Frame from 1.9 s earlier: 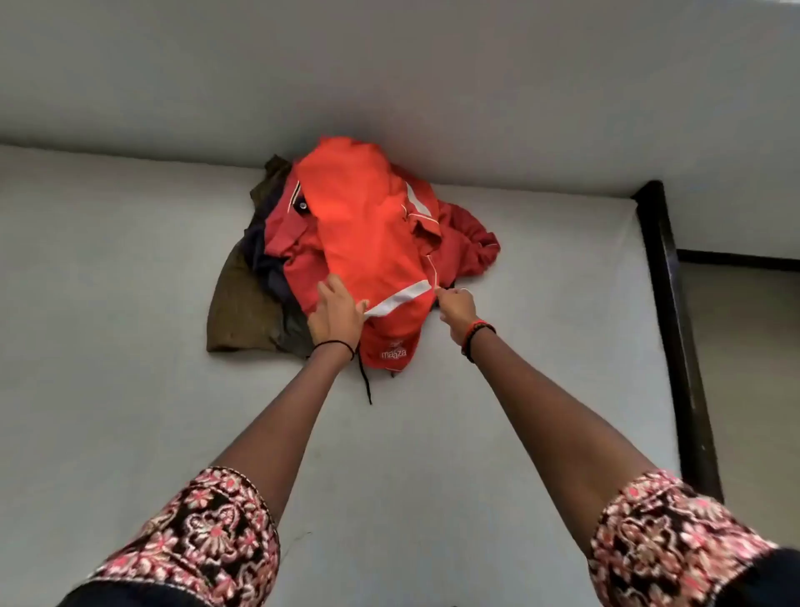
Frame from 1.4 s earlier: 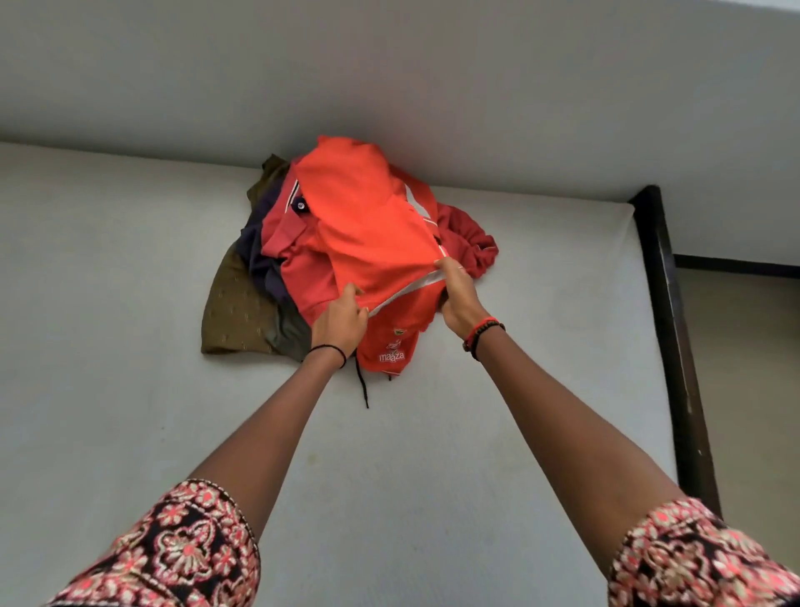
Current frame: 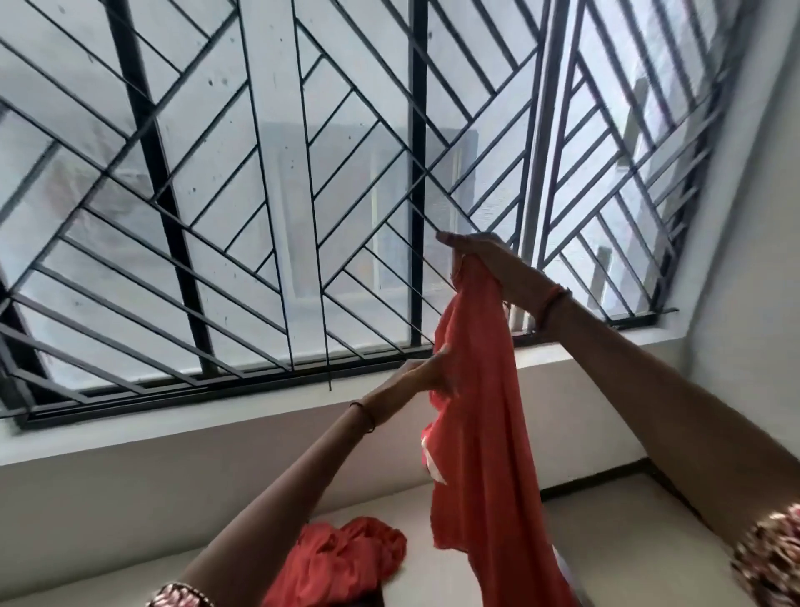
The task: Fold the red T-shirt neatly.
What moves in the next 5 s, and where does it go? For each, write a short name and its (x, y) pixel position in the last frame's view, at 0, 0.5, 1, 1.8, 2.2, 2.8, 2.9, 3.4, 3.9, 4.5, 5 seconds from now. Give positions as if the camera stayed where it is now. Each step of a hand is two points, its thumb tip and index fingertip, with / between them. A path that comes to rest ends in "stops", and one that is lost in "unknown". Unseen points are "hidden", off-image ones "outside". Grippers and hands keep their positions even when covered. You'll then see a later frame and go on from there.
red T-shirt with white stripes: (485, 438) (548, 473) (502, 514) (478, 515) (474, 507) (478, 478) (476, 474) (453, 456) (450, 458) (440, 460) (442, 463)
left hand: (452, 353)/(464, 380) (509, 458)/(515, 434) (442, 447)/(435, 417) (417, 381)/(423, 369) (429, 376)/(426, 379) (448, 338)/(450, 344) (451, 331)/(452, 338) (446, 316)/(446, 323) (438, 333)/(434, 332) (449, 318)/(437, 322) (444, 318)/(437, 341)
right hand: (438, 238)/(453, 269) (521, 221)/(536, 260) (575, 371)/(568, 361) (524, 397)/(517, 392) (503, 384)/(500, 391) (474, 343)/(472, 336) (467, 335)/(464, 329) (458, 315)/(450, 304) (450, 324)/(440, 315) (449, 327)/(446, 325) (445, 324)/(440, 330)

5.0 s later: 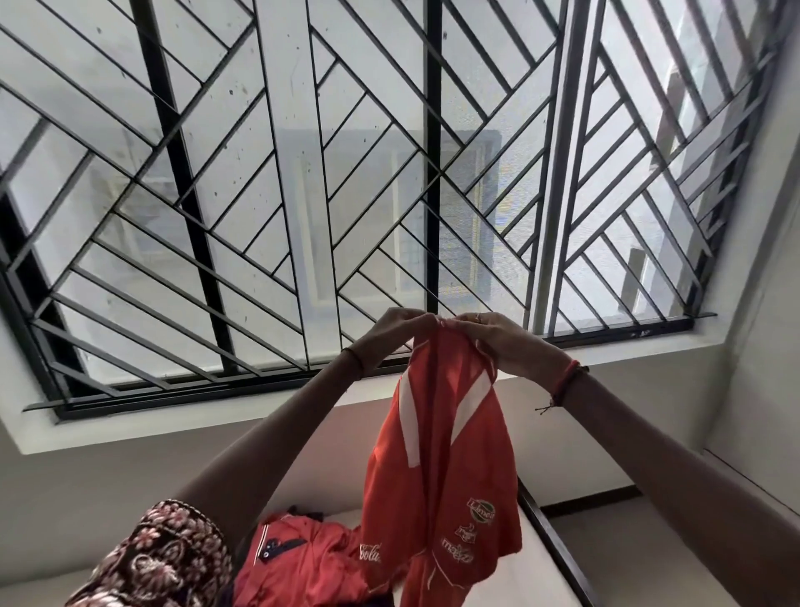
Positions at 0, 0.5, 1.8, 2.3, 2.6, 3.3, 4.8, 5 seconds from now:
red T-shirt with white stripes: (440, 466) (452, 480) (459, 493) (451, 495) (448, 495) (452, 499) (451, 508) (449, 510)
left hand: (443, 319)/(437, 342) (443, 333)/(443, 342) (452, 378)/(448, 372) (446, 373)/(452, 377) (445, 374)/(446, 384) (438, 380)/(441, 385) (447, 391)/(441, 390) (447, 386)/(441, 385)
right hand: (446, 325)/(441, 331) (455, 367)/(457, 367) (469, 378)/(459, 375) (454, 373)/(448, 364) (454, 368)/(445, 362) (453, 395)/(439, 376) (452, 394)/(455, 368) (451, 396)/(452, 368)

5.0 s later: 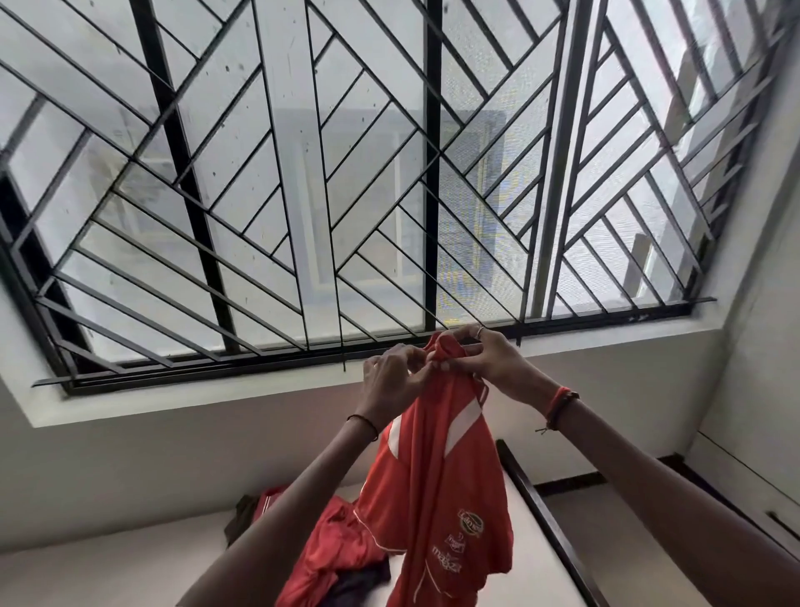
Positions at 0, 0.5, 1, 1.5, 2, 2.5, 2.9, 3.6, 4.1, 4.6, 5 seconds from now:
red T-shirt with white stripes: (438, 478) (436, 474) (444, 476) (456, 501) (451, 492) (442, 488) (431, 507) (446, 508) (429, 506) (426, 484) (451, 477)
left hand: (437, 362)/(432, 361) (437, 360)/(433, 358) (436, 360)/(433, 361) (463, 389)/(457, 385) (412, 366)/(412, 365) (416, 373)/(420, 376) (426, 381)/(429, 378) (433, 375)/(439, 373) (447, 371)/(414, 370) (409, 357)/(392, 360) (387, 372)/(394, 355)
right hand: (441, 371)/(444, 345) (446, 370)/(438, 352) (450, 363)/(447, 345) (451, 335)/(474, 376) (455, 381)/(447, 354) (470, 351)/(462, 376) (454, 390)/(449, 395) (448, 373)/(450, 362) (482, 394)/(463, 396) (495, 422)/(501, 408) (508, 386)/(504, 367)

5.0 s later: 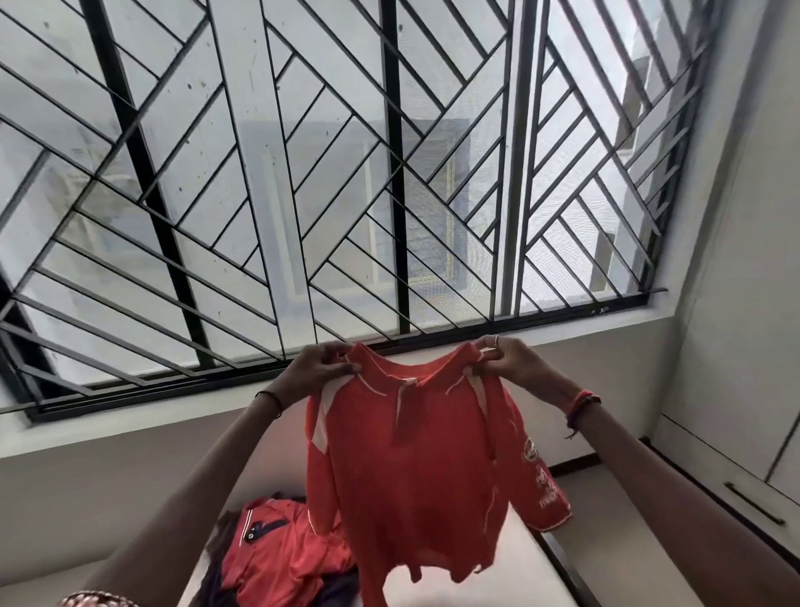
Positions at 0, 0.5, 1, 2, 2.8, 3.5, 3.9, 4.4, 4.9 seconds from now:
red T-shirt with white stripes: (419, 463) (450, 469) (431, 469) (433, 463) (424, 437) (413, 401) (402, 399) (406, 395) (382, 414)
left hand: (356, 370)/(362, 354) (368, 353)/(371, 348) (413, 350)/(393, 341) (413, 338)/(414, 301) (420, 304)/(417, 300) (397, 259)/(384, 254) (402, 243)/(384, 240) (404, 243)/(389, 242) (336, 307)/(332, 300)
right hand: (467, 376)/(464, 358) (485, 337)/(480, 334) (427, 353)/(442, 346) (421, 334)/(432, 329) (448, 327)/(440, 321) (495, 408)/(472, 365) (451, 432)/(439, 407) (408, 450)/(419, 426) (505, 396)/(495, 402)

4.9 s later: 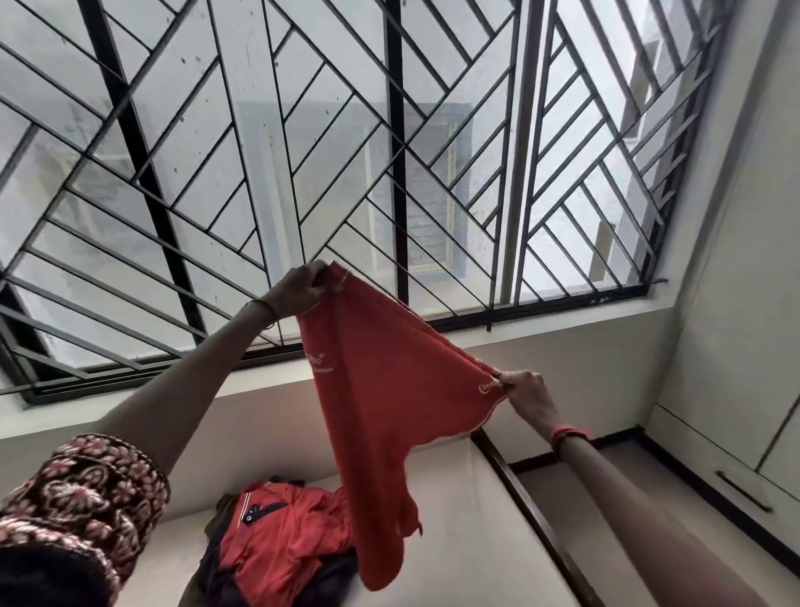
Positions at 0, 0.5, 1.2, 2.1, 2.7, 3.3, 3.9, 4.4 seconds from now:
red T-shirt with white stripes: (381, 400) (402, 428) (443, 441) (477, 420) outside (414, 596) (413, 587) (414, 588)
left hand: (335, 292)/(331, 285) (339, 336)/(341, 329) (404, 331)/(404, 339) (408, 440)/(422, 414) outside outside outside outside
right hand: (506, 384)/(495, 391) (537, 378)/(524, 371) (574, 391)/(558, 384) (552, 428)/(544, 413) outside (434, 595)/(435, 594) (390, 593)/(388, 575) outside

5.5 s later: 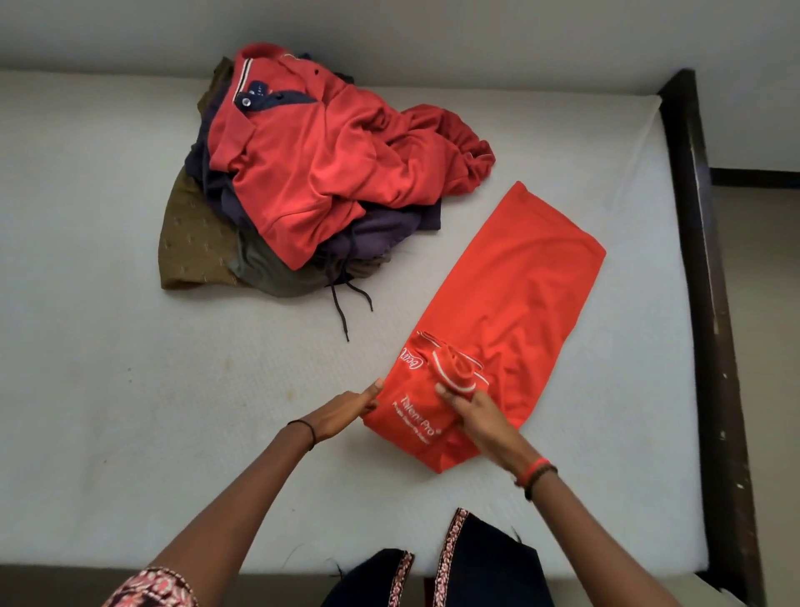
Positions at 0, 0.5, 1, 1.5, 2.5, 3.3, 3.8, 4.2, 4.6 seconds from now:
red T-shirt with white stripes: (494, 325) (495, 322) (496, 324) (478, 361) (473, 372) (474, 362) (492, 359) (501, 342) (502, 340)
left hand: (388, 377)/(390, 416) (399, 413)/(381, 402) (399, 424)/(384, 425) (442, 429)/(454, 426) (417, 397)/(413, 408) (403, 388)/(373, 402) (415, 328)/(418, 339) (467, 353)/(455, 369) (490, 322)/(477, 319)
right hand: (432, 390)/(426, 382) (446, 381)/(481, 353) (402, 445)/(418, 382) (394, 487)/(392, 428) (450, 407)/(450, 372) (456, 436)/(438, 378) (498, 356)/(488, 356) (517, 294)/(513, 292) (518, 305)/(515, 317)

